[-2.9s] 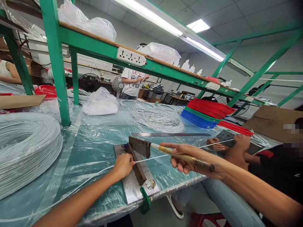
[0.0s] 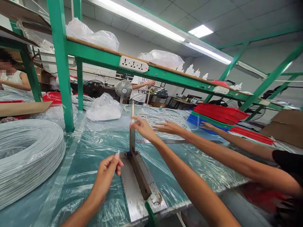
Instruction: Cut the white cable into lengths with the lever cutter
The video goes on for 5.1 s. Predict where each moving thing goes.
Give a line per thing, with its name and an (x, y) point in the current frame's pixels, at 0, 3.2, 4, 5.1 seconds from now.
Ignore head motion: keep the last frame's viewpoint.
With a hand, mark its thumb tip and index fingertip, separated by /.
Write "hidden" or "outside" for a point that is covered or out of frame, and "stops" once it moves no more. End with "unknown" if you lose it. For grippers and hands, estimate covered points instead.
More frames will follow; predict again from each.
cutter lever with brass-coloured handle: (133, 123) (133, 123) (133, 121) (170, 154)
white cable: hidden (89, 185) (129, 175) (138, 174)
right hand: (129, 125)/(129, 120) (70, 193)/(59, 205) (138, 105)/(133, 109) (180, 150)/(182, 156)

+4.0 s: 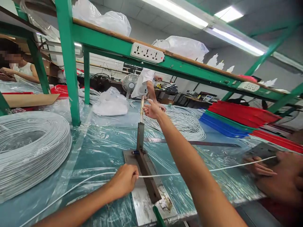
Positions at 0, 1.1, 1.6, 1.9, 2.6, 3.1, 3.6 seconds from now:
cutter lever with brass-coloured handle: (142, 117) (190, 159) (190, 195) (184, 195) (194, 191) (151, 116) (143, 119)
white cable: (137, 177) (146, 176) (145, 175) (145, 175) (137, 174) (139, 188) (126, 162)
left hand: (134, 175)/(138, 180) (148, 174)/(139, 177) (149, 174)/(139, 177) (148, 174)/(139, 177) (154, 175)/(144, 180) (149, 185)/(142, 203) (133, 158)/(131, 177)
right hand: (148, 100)/(143, 104) (208, 158)/(211, 166) outside/(194, 211) (190, 220)/outside (228, 200)/(190, 180) (164, 95)/(153, 104) (136, 130)/(133, 126)

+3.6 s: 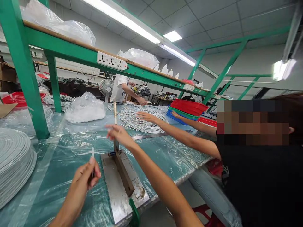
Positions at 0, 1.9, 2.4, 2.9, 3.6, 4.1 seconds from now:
cutter lever with brass-coloured handle: (116, 120) (116, 120) (116, 120) (116, 120) (115, 120) (140, 137)
white cable: (92, 164) (113, 206) (93, 203) (123, 178) (122, 175) (123, 173)
right hand: (105, 132)/(104, 129) outside/(86, 201) (53, 207)/outside unknown

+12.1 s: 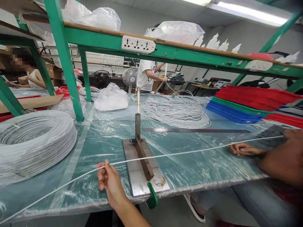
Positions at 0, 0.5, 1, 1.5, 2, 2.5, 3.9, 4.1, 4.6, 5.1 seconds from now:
cutter lever with brass-coloured handle: (138, 110) (138, 110) (138, 110) (138, 109) (157, 113) (173, 172) (169, 177) (172, 157) (144, 107) (139, 106)
white cable: (110, 165) (130, 160) (136, 158) (141, 156) (144, 159) (142, 158) (133, 155) (126, 155) (131, 164) (114, 144)

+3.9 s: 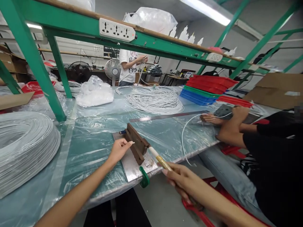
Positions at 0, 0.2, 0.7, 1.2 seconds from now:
cutter lever with brass-coloured handle: (159, 158) (160, 140) (130, 98) (125, 98)
white cable: (125, 146) (118, 147) (125, 155) (105, 138)
left hand: (134, 141)/(127, 148) (131, 142)/(124, 149) (131, 138)/(132, 151) (102, 113)/(106, 125)
right hand: (159, 171)/(161, 172) (171, 143)/(161, 134) (138, 74)/(128, 84) (118, 108)/(116, 101)

